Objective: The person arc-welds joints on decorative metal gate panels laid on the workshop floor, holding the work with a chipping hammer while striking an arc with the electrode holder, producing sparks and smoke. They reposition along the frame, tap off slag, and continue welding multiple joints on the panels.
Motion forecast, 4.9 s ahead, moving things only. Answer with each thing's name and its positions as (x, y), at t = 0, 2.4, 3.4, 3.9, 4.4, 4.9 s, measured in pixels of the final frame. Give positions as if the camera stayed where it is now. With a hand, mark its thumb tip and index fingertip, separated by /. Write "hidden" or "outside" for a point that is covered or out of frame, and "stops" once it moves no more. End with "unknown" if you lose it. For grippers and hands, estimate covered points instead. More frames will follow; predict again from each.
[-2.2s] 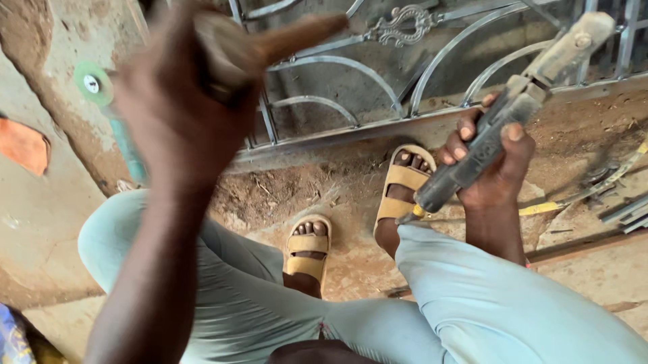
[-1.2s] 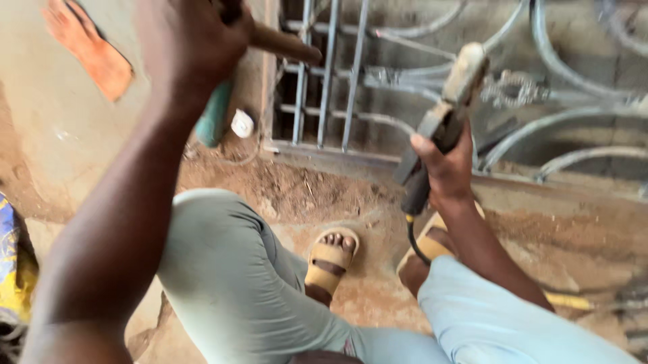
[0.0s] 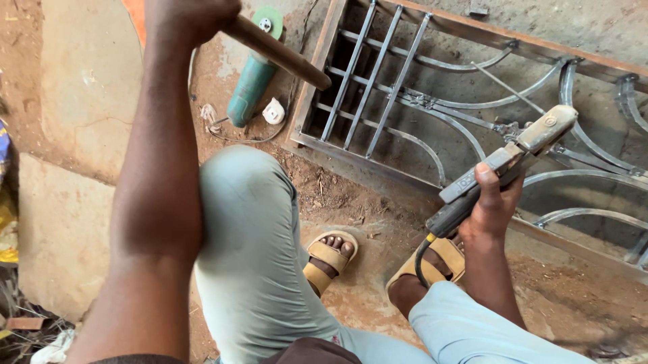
wooden-handled hammer: (248, 35) outside outside outside outside outside
welding electrode holder with rod and cable: (501, 170) (430, 140) (427, 138) (427, 140) (420, 167) (409, 172)
left hand: (225, 2)/(213, 7) outside outside outside unknown
right hand: (484, 170)/(504, 153) (403, 143)/(426, 132) (399, 142)/(424, 131) (401, 146)/(421, 137) (397, 171)/(413, 158) (387, 175)/(406, 162)

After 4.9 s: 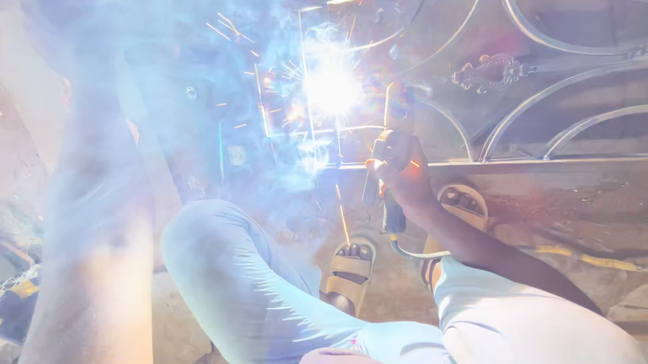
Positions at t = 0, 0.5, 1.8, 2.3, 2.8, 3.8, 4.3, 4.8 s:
wooden-handled hammer: (130, 41) (131, 38) (129, 41) (127, 43) (127, 42) (122, 48) (128, 70) (138, 52)
welding electrode holder with rod and cable: (394, 150) (393, 148) (389, 144) (388, 141) (386, 141) (390, 143) (414, 174) (362, 207)
left hand: (92, 13)/(80, 8) (91, 8)/outside (88, 10)/outside (88, 12)/(68, 4) (91, 14)/(70, 6) (77, 19)/(60, 4) (113, 68)/(105, 65) (110, 48)/(67, 8)
right hand: (372, 164)/(387, 140) (367, 161)/(383, 139) (364, 158)/(380, 134) (361, 157)/(380, 138) (362, 154)/(377, 131) (373, 160)/(385, 133) (387, 193)/(408, 167) (333, 210)/(360, 204)

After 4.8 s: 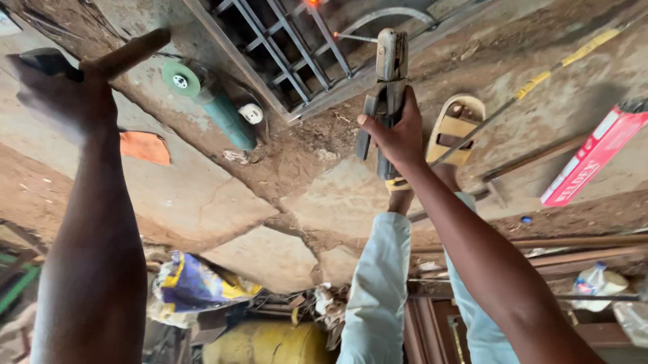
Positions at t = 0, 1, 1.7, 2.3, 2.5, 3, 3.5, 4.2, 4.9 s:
wooden-handled hammer: (106, 67) (80, 85) (81, 71) (82, 74) (82, 74) (96, 71) (116, 57) (124, 62) (126, 52)
welding electrode holder with rod and cable: (388, 101) (369, 110) (367, 107) (367, 105) (367, 105) (373, 111) (411, 90) (313, 55) (312, 49)
left hand: (83, 77)/(23, 61) (52, 89)/outside (51, 80)/outside (50, 88)/outside (52, 88)/outside (83, 68)/(24, 58) (102, 61)/(65, 44) (117, 65)/(70, 46) (110, 49)/(56, 22)
right hand: (363, 118)/(384, 99) (346, 129)/(365, 107) (344, 127)/(364, 108) (345, 123)/(363, 102) (345, 124)/(361, 101) (351, 135)/(378, 104) (397, 101)/(410, 82) (286, 69)/(318, 42) (285, 65)/(308, 44)

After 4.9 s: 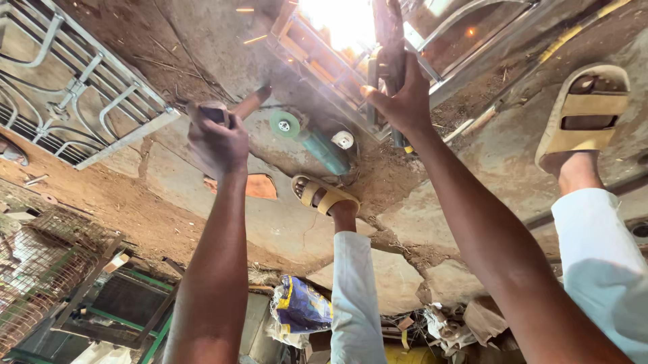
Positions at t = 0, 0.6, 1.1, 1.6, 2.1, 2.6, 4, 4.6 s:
welding electrode holder with rod and cable: (390, 66) (387, 60) (388, 63) (386, 63) (408, 90) (407, 95) (404, 94) (402, 93)
left hand: (227, 113)/(193, 103) (225, 110)/(199, 103) (234, 104)/(217, 103) (223, 106)/(205, 104) (222, 114)/(201, 109) (221, 108)/(198, 108) (221, 108)/(189, 99) (222, 109)/(186, 93)
right hand: (366, 88)/(386, 62) (364, 88)/(381, 58) (363, 84)/(382, 47) (362, 89)/(379, 56) (385, 111)/(407, 87) (384, 118)/(406, 89) (381, 113)/(401, 84) (381, 114)/(397, 85)

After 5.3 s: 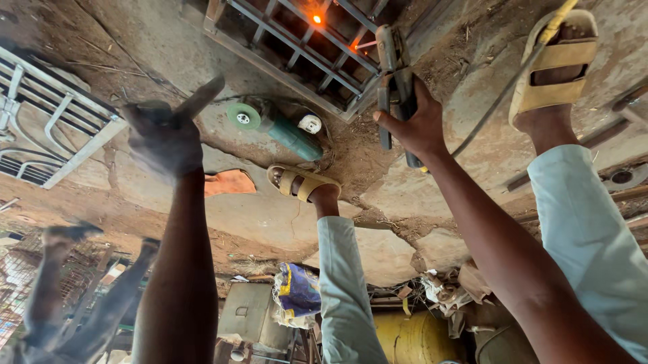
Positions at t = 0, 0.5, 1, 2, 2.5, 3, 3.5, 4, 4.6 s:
welding electrode holder with rod and cable: (399, 91) (394, 88) (392, 88) (394, 86) (378, 103) (376, 98) (375, 99) (376, 100) (374, 84)
left hand: (169, 111)/(151, 114) (172, 111)/(140, 109) (176, 108)/(136, 105) (175, 105)/(142, 104) (177, 106)/(149, 109) (174, 106)/(147, 105) (171, 105)/(139, 105) (175, 107)/(153, 106) (173, 99)/(151, 105)
right hand: (376, 114)/(396, 78) (371, 112)/(386, 75) (372, 112)/(386, 77) (373, 109)/(386, 83) (363, 128)/(378, 90) (362, 126)/(371, 92) (359, 126)/(369, 90) (359, 122)/(367, 90) (357, 113)/(385, 75)

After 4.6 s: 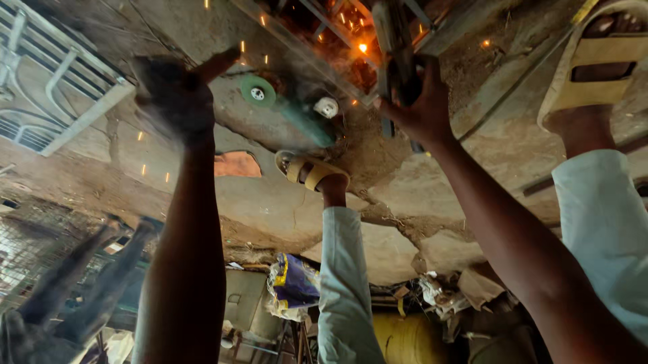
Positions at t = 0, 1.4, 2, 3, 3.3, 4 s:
welding electrode holder with rod and cable: (398, 71) (380, 54) (385, 55) (378, 55) stops
left hand: (184, 67)/(161, 71) (184, 77)/(155, 74) (183, 83)/(156, 78) (178, 79)/(149, 74) (178, 75)/(151, 74) (177, 72)/(144, 63)
right hand: (377, 100)/(410, 62) (361, 87)/(386, 46) (361, 77)/(390, 48) (358, 84)/(382, 43) (358, 83)/(381, 35) (360, 85)/(384, 46)

